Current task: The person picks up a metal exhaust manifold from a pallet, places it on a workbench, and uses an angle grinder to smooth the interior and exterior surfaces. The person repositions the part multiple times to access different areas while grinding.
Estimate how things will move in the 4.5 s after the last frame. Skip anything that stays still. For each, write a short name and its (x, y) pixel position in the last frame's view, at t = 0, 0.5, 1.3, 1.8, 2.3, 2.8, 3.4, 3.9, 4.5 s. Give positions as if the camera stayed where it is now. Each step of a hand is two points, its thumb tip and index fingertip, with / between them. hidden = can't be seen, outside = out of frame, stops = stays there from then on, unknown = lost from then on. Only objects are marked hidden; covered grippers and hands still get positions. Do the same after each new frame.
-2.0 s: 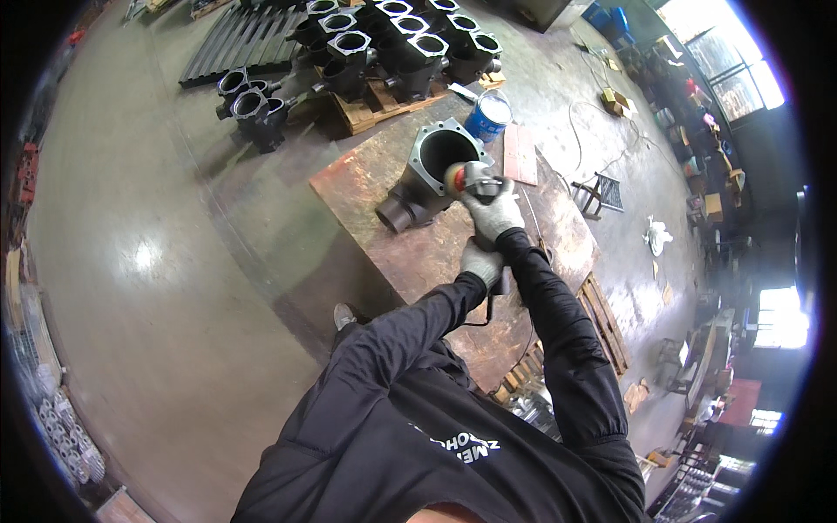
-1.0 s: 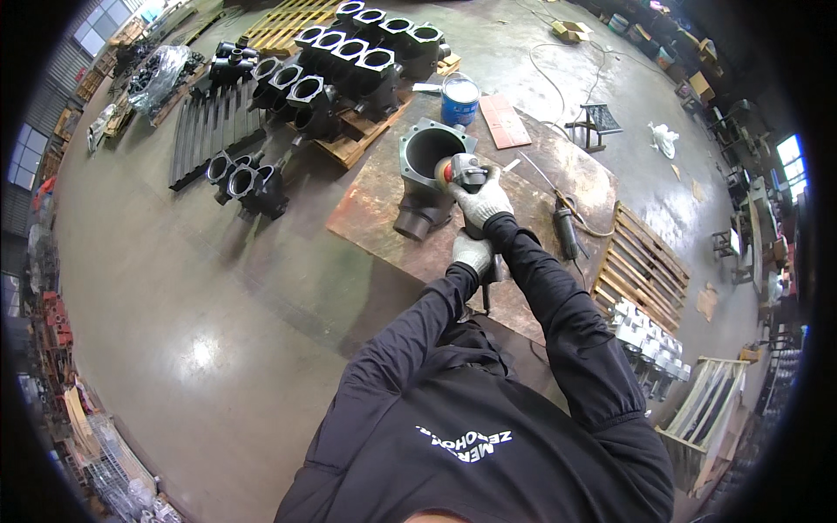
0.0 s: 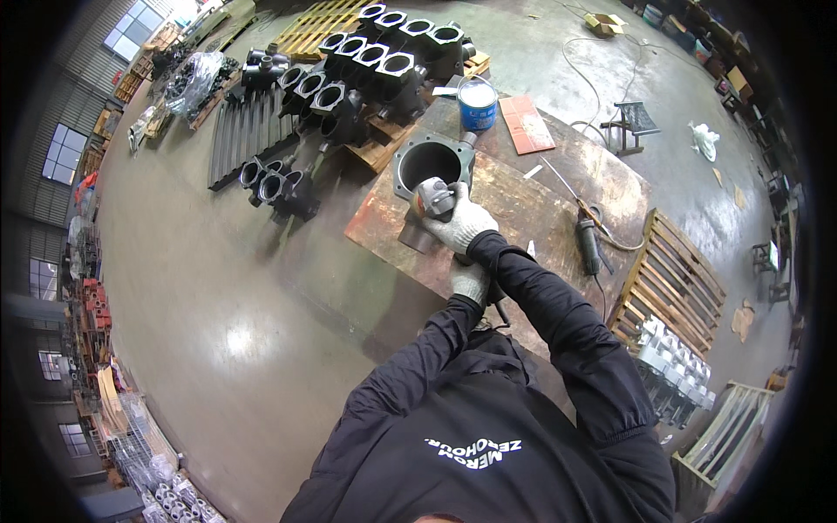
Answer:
angle grinder with red wire cup brush: (456, 235) (483, 223) (453, 211) (443, 205) (447, 206) (445, 203) (450, 201) (452, 194) (457, 193)
left hand: (469, 247)/(483, 236) (508, 247)/(503, 238) (477, 232)/(477, 227) (460, 228)/(465, 217) (463, 238)/(463, 217) (467, 219)/(465, 210) (463, 213)/(464, 202) (471, 208)/(476, 202) (468, 204)/(479, 195)
right hand: (429, 219)/(459, 186) (449, 201)/(489, 180) (417, 190)/(464, 165) (411, 185)/(444, 166) (411, 183)/(444, 168) (416, 181)/(457, 160) (420, 179)/(457, 157) (417, 175)/(458, 151) (420, 174)/(463, 148)

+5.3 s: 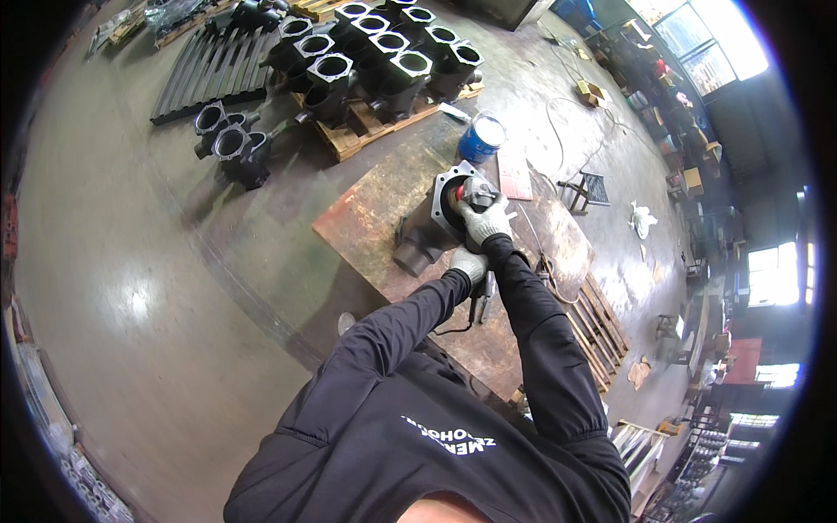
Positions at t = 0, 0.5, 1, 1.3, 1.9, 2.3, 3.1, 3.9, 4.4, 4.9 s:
angle grinder with red wire cup brush: (479, 229) (480, 235) (482, 237) (487, 239) (497, 238) (490, 242) (491, 250) (491, 251) (493, 250) (482, 248)
left hand: (492, 246)/(487, 238) (495, 257)/(489, 249) (496, 264)/(492, 254) (502, 260)/(495, 251) (518, 262)/(500, 250) (510, 262)/(495, 256) (513, 273)/(492, 265) (515, 273)/(494, 266) (517, 275)/(494, 266) (504, 273)/(488, 266)
right hand: (459, 204)/(496, 193) (460, 208)/(501, 198) (466, 211)/(503, 199) (470, 210)/(508, 199) (477, 211)/(513, 197) (472, 216)/(508, 202) (474, 225)/(508, 210) (471, 228)/(506, 209) (473, 228)/(505, 211) (462, 227)/(499, 206)

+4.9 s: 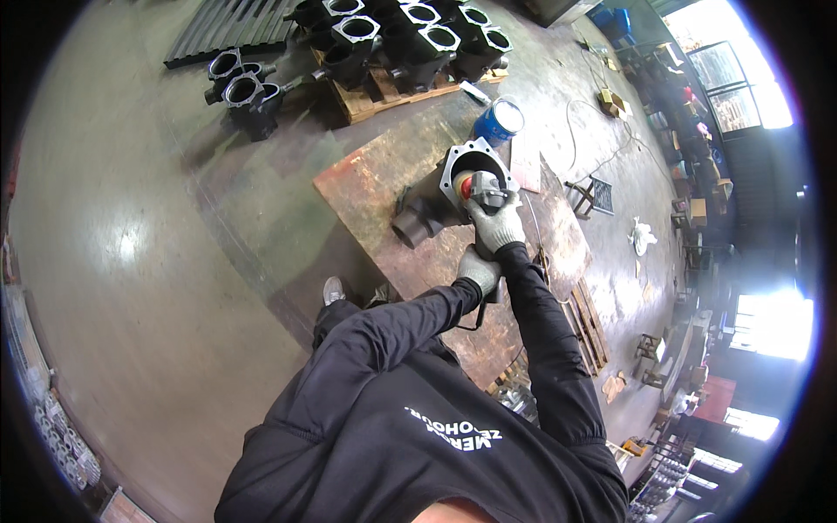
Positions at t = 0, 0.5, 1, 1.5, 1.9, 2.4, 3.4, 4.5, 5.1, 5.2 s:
angle grinder with red wire cup brush: (485, 229) (476, 225) (471, 226) (456, 215) (453, 211) (452, 210) (458, 209) (460, 207) (469, 207) (473, 207)
left hand: (503, 259)/(487, 249) (493, 251)/(483, 244) (479, 244)/(477, 240) (446, 221)/(463, 225) (436, 215)/(460, 220) (438, 216)/(454, 216) (460, 229)/(461, 222) (466, 230)/(468, 223) (473, 229)/(477, 225) (479, 228)/(481, 223)
right hand: (469, 204)/(509, 190) (461, 202)/(499, 188) (461, 195)/(496, 190) (457, 186)/(494, 177) (458, 184)/(488, 178) (461, 180)/(487, 177) (461, 178)/(490, 175) (458, 177)/(493, 173) (461, 179)/(492, 175) (466, 177)/(499, 175)

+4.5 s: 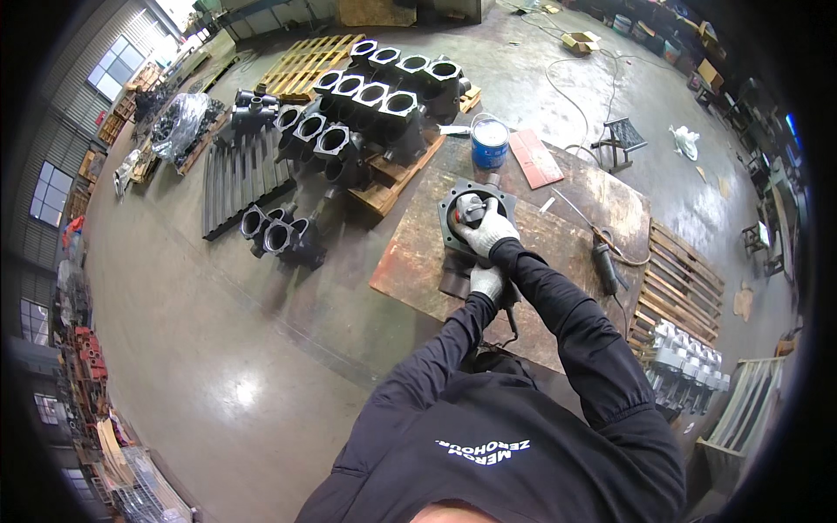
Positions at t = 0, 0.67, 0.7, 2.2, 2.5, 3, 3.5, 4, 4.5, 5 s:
angle grinder with red wire cup brush: (484, 245) (490, 240) (493, 238) (583, 343) (577, 382) (558, 380) (540, 388) (546, 380) (562, 367) (552, 375)
black flanged metal manifold: (469, 234) (469, 234) (469, 234) (469, 234) (469, 234) (469, 234) (468, 237) (486, 245) (490, 249) (484, 199)
left hand: (503, 259)/(504, 251) (507, 255)/(511, 248) (511, 252)/(513, 245) (555, 351)/(543, 319) (483, 287)/(477, 254) (436, 275)/(430, 246) (454, 278)/(457, 254) (461, 273)/(463, 263) (484, 272)/(482, 260) (502, 194)/(479, 188)
right hand: (459, 225)/(492, 199) (461, 225)/(489, 203) (464, 220)/(495, 199) (585, 322)/(620, 313) (585, 361)/(609, 369) (567, 358)/(588, 373) (551, 368)/(568, 387) (555, 358)/(571, 371) (571, 346)/(581, 354) (562, 353)/(581, 368)

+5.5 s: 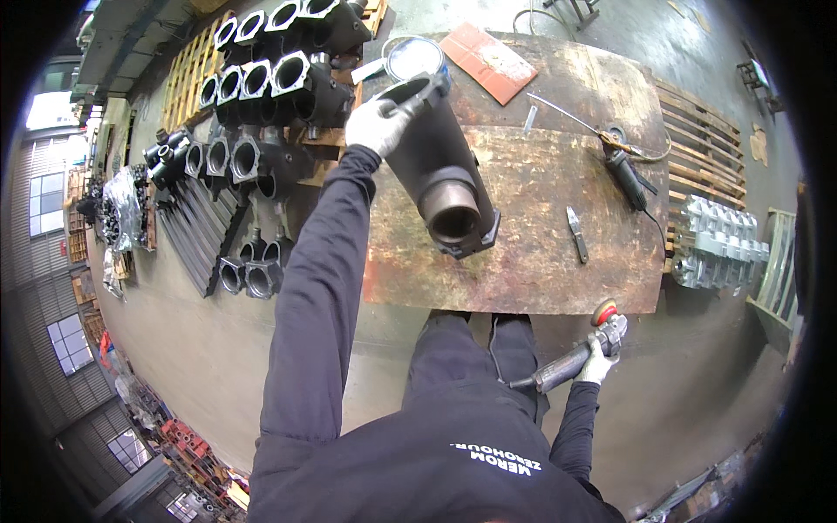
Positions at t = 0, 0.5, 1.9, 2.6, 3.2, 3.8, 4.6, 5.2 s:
angle grinder with red wire cup brush: (579, 354) (570, 318) (448, 266) (442, 269) (419, 267) (420, 262) (425, 266) (435, 254)
left hand: (418, 107)/(396, 113) (374, 163)/(358, 154) (417, 293)/(415, 264) (413, 295)/(410, 265) (391, 287)/(391, 260) (388, 284)/(392, 252) (395, 289)/(393, 263) (416, 282)/(412, 257)
right hand: (588, 336)/(616, 342) (569, 304)/(604, 297) (455, 255)/(475, 273) (456, 257)/(470, 277) (433, 257)/(449, 276) (430, 255)/(448, 276) (435, 259)/(450, 279) (448, 241)/(469, 258)

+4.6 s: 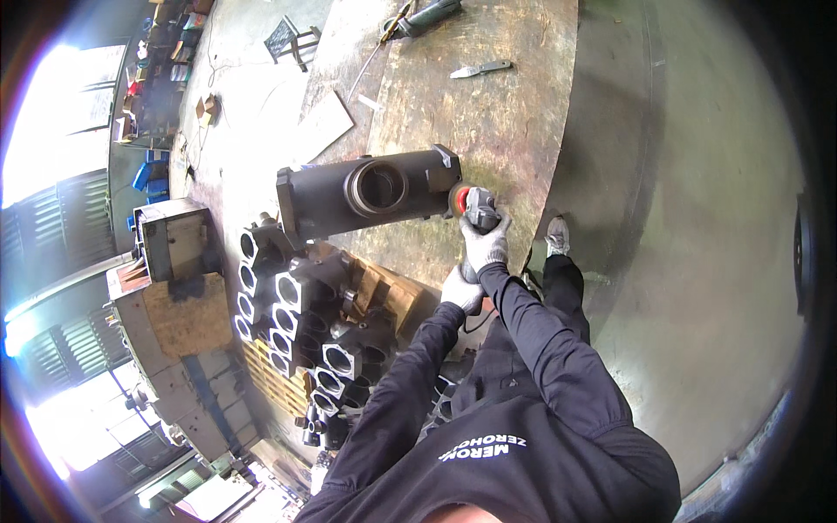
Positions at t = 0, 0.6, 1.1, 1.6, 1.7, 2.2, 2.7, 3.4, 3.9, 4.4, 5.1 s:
angle grinder with red wire cup brush: (475, 237) (458, 221) (471, 232) (467, 213) (467, 211) (462, 211) (471, 224) (466, 229) (471, 229) (473, 220) (469, 208)
left hand: (489, 277)/(469, 269) (481, 251)/(462, 247) (489, 269)/(468, 262) (487, 246)/(478, 237) (487, 243)/(479, 233) (485, 240)/(479, 231) (490, 258)/(481, 244) (485, 262)/(472, 252) (491, 265)/(471, 255) (492, 252)/(476, 244) (487, 241)/(475, 236)
right hand: (462, 223)/(496, 215) (439, 204)/(472, 187) (451, 214)/(488, 200) (448, 198)/(482, 181) (449, 193)/(483, 176) (444, 195)/(478, 178) (453, 209)/(486, 194) (445, 215)/(480, 198) (449, 215)/(483, 197) (449, 204)/(482, 189) (447, 191)/(481, 176)

